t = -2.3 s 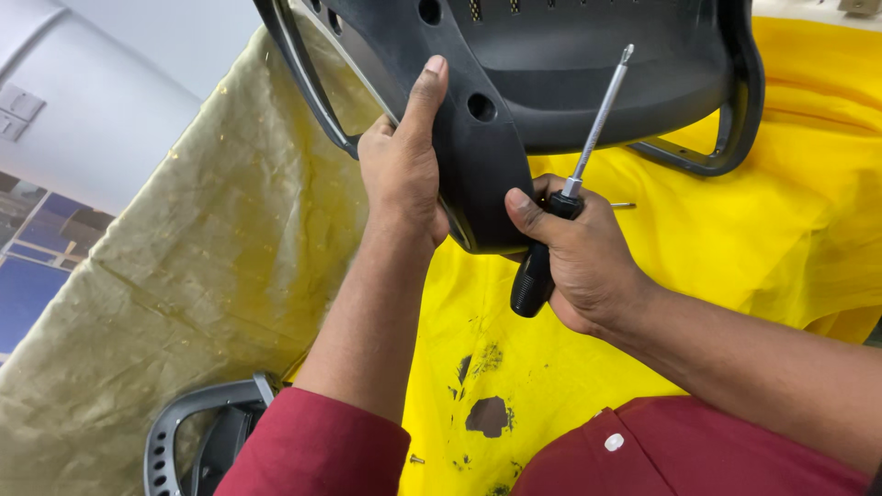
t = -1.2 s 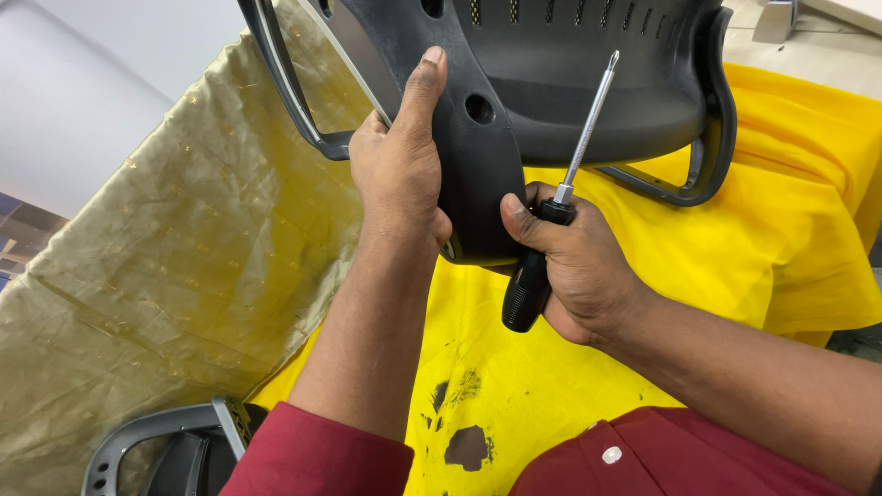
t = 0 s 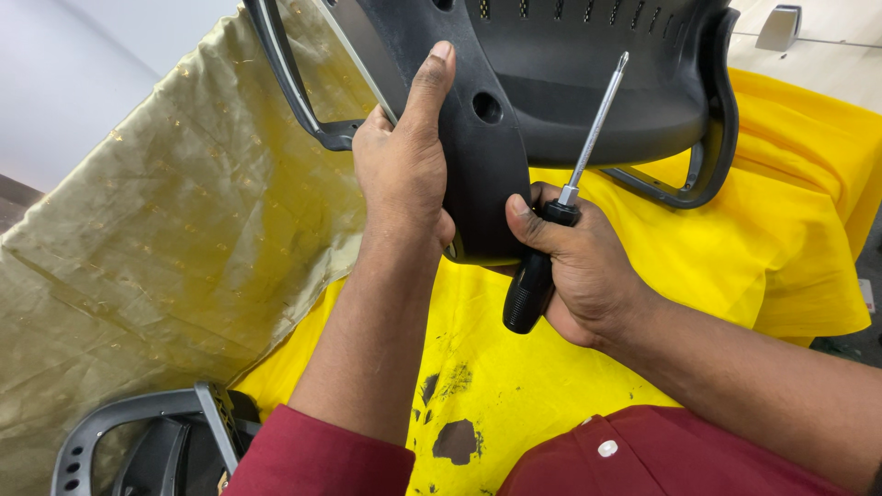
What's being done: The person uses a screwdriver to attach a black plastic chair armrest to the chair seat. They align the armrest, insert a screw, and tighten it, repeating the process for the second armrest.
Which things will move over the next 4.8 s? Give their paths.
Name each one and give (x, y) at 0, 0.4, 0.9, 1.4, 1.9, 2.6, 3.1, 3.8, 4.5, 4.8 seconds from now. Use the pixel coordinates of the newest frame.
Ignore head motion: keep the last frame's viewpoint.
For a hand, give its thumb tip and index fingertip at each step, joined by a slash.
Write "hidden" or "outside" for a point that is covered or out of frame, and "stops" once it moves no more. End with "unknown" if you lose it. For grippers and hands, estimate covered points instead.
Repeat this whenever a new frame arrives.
black plastic armrest: (462, 63) (459, 65) (464, 66) (474, 43) (476, 52) (468, 60) (469, 71) (478, 69) (470, 76) (460, 81)
black perforated chair back: (606, 74) (602, 74) (604, 79) (621, 72) (625, 74) (609, 82) (602, 87) (605, 88) (596, 86) (587, 91)
large black-handled screwdriver: hidden hidden hidden hidden hidden (550, 280) (509, 284) stops
left hand: (439, 55)/(432, 74) (438, 59)/(442, 72) (442, 56)/(447, 69) (446, 41)/(442, 64) (455, 39)/(449, 64) (445, 48)/(431, 75) (440, 59)/(447, 80) (447, 51)/(464, 74) (444, 64)/(452, 83) (434, 68)/(445, 86)
right hand: (516, 197)/(498, 208) (515, 198)/(494, 207) (516, 198)/(493, 201) (530, 185)/(514, 201) (522, 192)/(499, 207) (518, 288)/(529, 295) (482, 240)/(477, 215) (463, 139)/(428, 155) (510, 175)/(486, 175) (613, 139)/(568, 133)

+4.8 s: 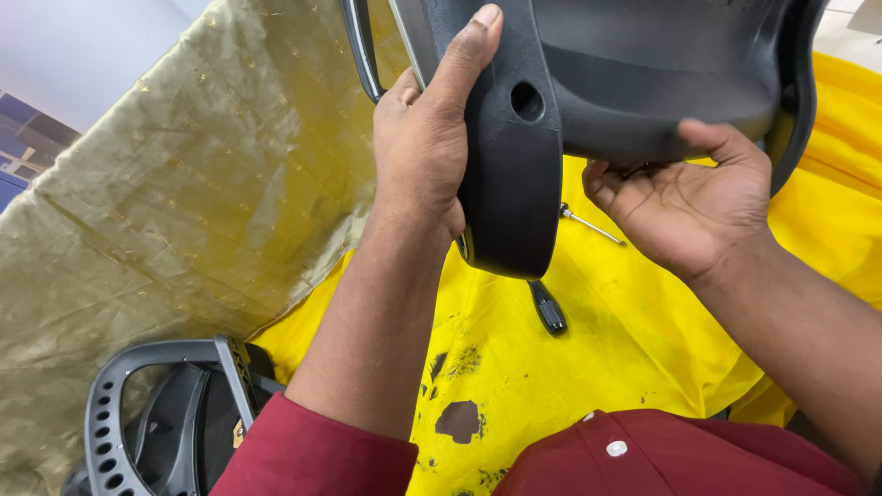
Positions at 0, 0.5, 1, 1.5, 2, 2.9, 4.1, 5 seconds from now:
black plastic armrest: (513, 47) (478, 92) (461, 92) (468, 88) (478, 102) (464, 94) (452, 70) (464, 102)
black perforated chair back: (659, 69) (620, 92) (615, 74) (646, 33) (659, 44) (618, 50) (612, 58) (630, 60)
brass-colored screw: (631, 169) (600, 214) (594, 226) (620, 103) (533, 80) hidden hidden hidden
left hand: (486, 31)/(494, 51) (452, 80)/(456, 92) (440, 76)/(451, 97) (441, 78)/(446, 90) (458, 90)/(455, 88) (438, 96)/(433, 81) (427, 60)/(410, 41) (446, 89)/(422, 69)
right hand: (678, 126)/(625, 115) (651, 140)/(582, 148) (620, 147)/(570, 184) (599, 101)/(583, 102) (507, 91)/(505, 83) (508, 220)/(497, 104) (532, 236)/(488, 124) (537, 228)/(498, 105)

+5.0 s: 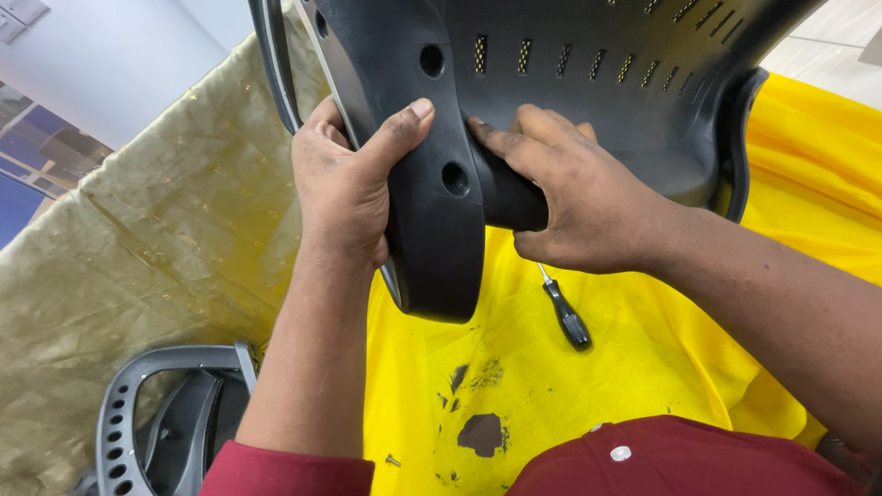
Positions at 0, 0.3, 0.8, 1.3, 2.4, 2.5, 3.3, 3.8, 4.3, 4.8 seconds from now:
black perforated chair back: (599, 76) (598, 71) (605, 41) (661, 72) (642, 81) (639, 82) (636, 62) (569, 94) (568, 133) (569, 128)
brass-colored screw: hidden hidden hidden (462, 49) (432, 57) (430, 57) (424, 58) (411, 72) stops
left hand: (423, 110)/(401, 92) (418, 104)/(400, 91) (420, 108)/(401, 92) (425, 109)/(405, 95) (428, 111)/(403, 96) (428, 111)/(406, 97) (419, 112)/(394, 98) (407, 121)/(385, 104) (406, 122)/(386, 101) (414, 122)/(396, 107)
right hand: (522, 239)/(478, 122) (516, 235)/(475, 121) (508, 102)/(497, 81) (476, 61)/(473, 36) (445, 62)/(438, 59) (435, 59)/(433, 59) (439, 43)/(450, 50) (578, 177)/(568, 187) (574, 276)/(587, 252) (560, 300)/(578, 291)

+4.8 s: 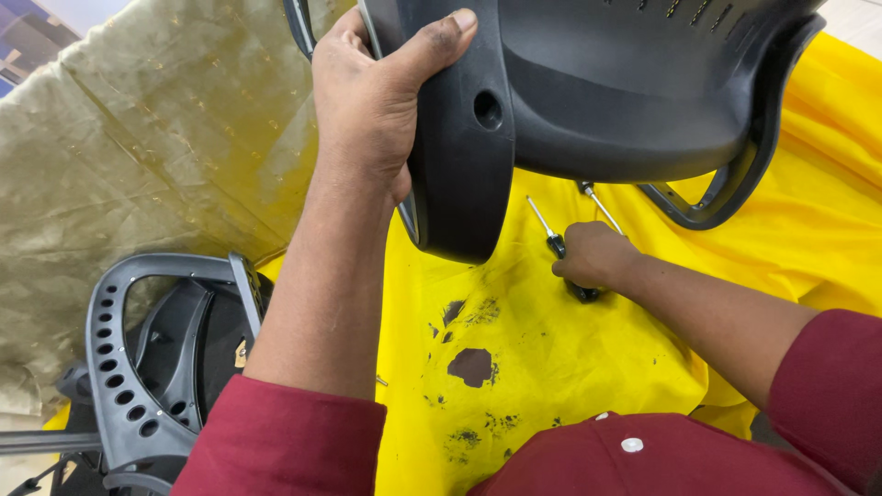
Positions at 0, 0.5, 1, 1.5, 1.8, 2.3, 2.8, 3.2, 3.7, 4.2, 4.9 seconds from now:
black plastic armrest: (478, 48) (472, 44) (480, 45) (482, 46) (480, 44) (479, 46) (477, 45) (475, 46) (479, 47) (486, 43) outside
black perforated chair back: (634, 62) (634, 24) (648, 13) (655, 9) (652, 8) (650, 2) outside outside outside outside outside
large black-handled screwdriver: (562, 254) (567, 267) (669, 214) (655, 119) (634, 111) hidden hidden hidden hidden hidden hidden
left hand: (459, 32)/(436, 15) (450, 36)/(425, 18) (463, 29)/(438, 18) (470, 15)/(433, 20) (470, 13)/(433, 17) (473, 13)/(432, 12) (469, 13)/(428, 9) (468, 15)/(432, 8) (474, 13)/(425, 10) (485, 8)/(430, 0) (487, 10)/(431, 4)
right hand: (562, 266)/(580, 259) (585, 286)/(592, 272) (680, 261)/(666, 246) (660, 172)/(634, 166) (648, 157)/(619, 139) (647, 189)/(666, 69) (650, 183)/(646, 85) (642, 173)/(645, 76) (747, 70)/(689, 51) (701, 120)/(686, 58) (720, 134)/(736, 45)

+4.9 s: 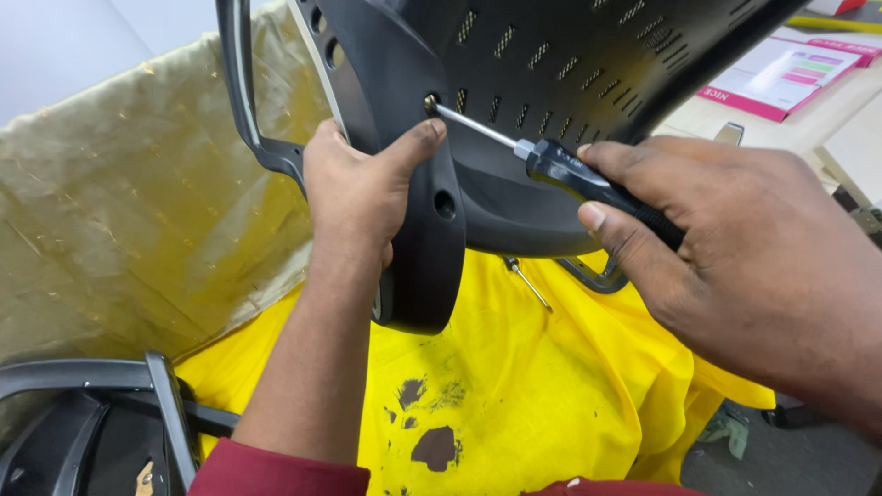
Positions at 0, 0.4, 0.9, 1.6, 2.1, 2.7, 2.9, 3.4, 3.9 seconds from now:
black plastic armrest: (408, 116) (396, 109) (410, 109) (393, 130) (380, 179) (376, 213) (372, 221) (349, 291) (362, 275)
black perforated chair back: (568, 83) (616, 27) (618, 35) (582, 53) (536, 89) (507, 112) (493, 123) (460, 168) (477, 156)
large black-handled screwdriver: (554, 164) (549, 178) (574, 170) (554, 194) (540, 229) (521, 267) (521, 270) (467, 331) (485, 329)
brass-colored screw: (430, 102) (435, 100) (446, 102) (432, 118) (417, 169) (412, 206) (409, 213) (376, 288) (393, 271)
left hand: (435, 130)/(388, 122) (440, 131)/(392, 124) (449, 130)/(396, 134) (439, 146)/(386, 150) (423, 190)/(380, 188) (424, 224)/(386, 214) (422, 232)/(383, 222) (396, 304)/(365, 288) (409, 293)/(377, 281)
right hand: (604, 217)/(602, 164) (599, 211)/(586, 218) (632, 219)/(635, 173) (590, 244)/(593, 196) (598, 273)/(593, 243) (592, 280)/(560, 320) (588, 290)/(564, 298) (501, 350)/(503, 352) (512, 377)/(514, 336)

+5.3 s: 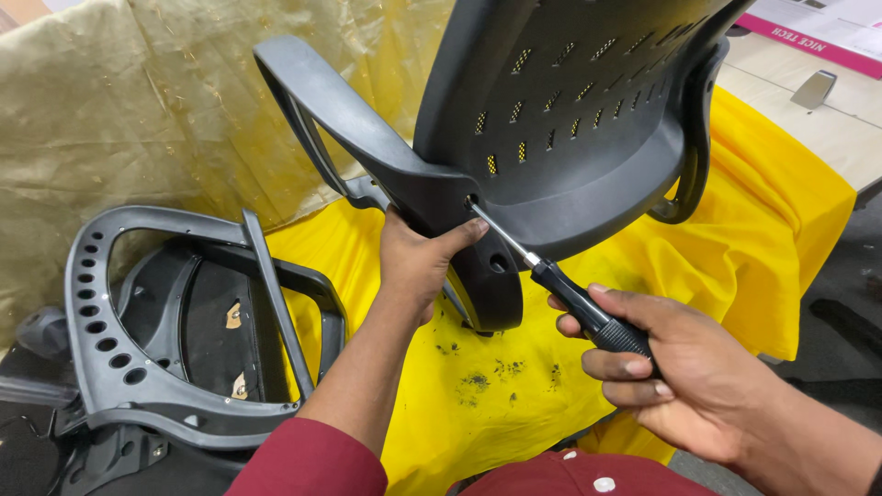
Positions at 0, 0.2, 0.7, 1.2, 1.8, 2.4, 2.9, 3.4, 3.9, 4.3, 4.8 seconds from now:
black plastic armrest: (433, 198) (429, 201) (422, 205) (418, 207) (419, 213) (413, 211) (412, 216) (408, 211) (408, 214) (407, 235) (405, 240)
black perforated chair back: (572, 91) (566, 96) (560, 95) (558, 104) (555, 109) (547, 111) (547, 115) (540, 118) (538, 122) (526, 139) (521, 153)
large black-handled screwdriver: (554, 280) (553, 279) (543, 286) (545, 280) (545, 283) (538, 275) (536, 280) (533, 275) (520, 283) (517, 292) (502, 308)
brass-colored screw: (470, 201) (466, 205) (460, 209) (455, 211) (458, 216) (449, 213) (451, 218) (446, 215) (446, 215) (439, 236) (436, 243)
left hand: (483, 228)/(436, 195) (479, 230)/(435, 197) (473, 236)/(425, 203) (469, 237)/(422, 206) (470, 239)/(425, 207) (464, 237)/(423, 206) (460, 245)/(427, 214) (455, 245)/(421, 211) (455, 249)/(425, 216) (452, 265)/(432, 240) (449, 273)/(431, 243)
right hand: (601, 296)/(576, 327) (606, 297)/(586, 312) (583, 309)/(578, 333) (579, 335)/(584, 305) (577, 309)/(567, 303) (581, 307)/(589, 295) (576, 321)/(574, 301) (578, 294)/(563, 301) (563, 298)/(537, 321) (551, 331)/(558, 312) (534, 334)/(525, 336)

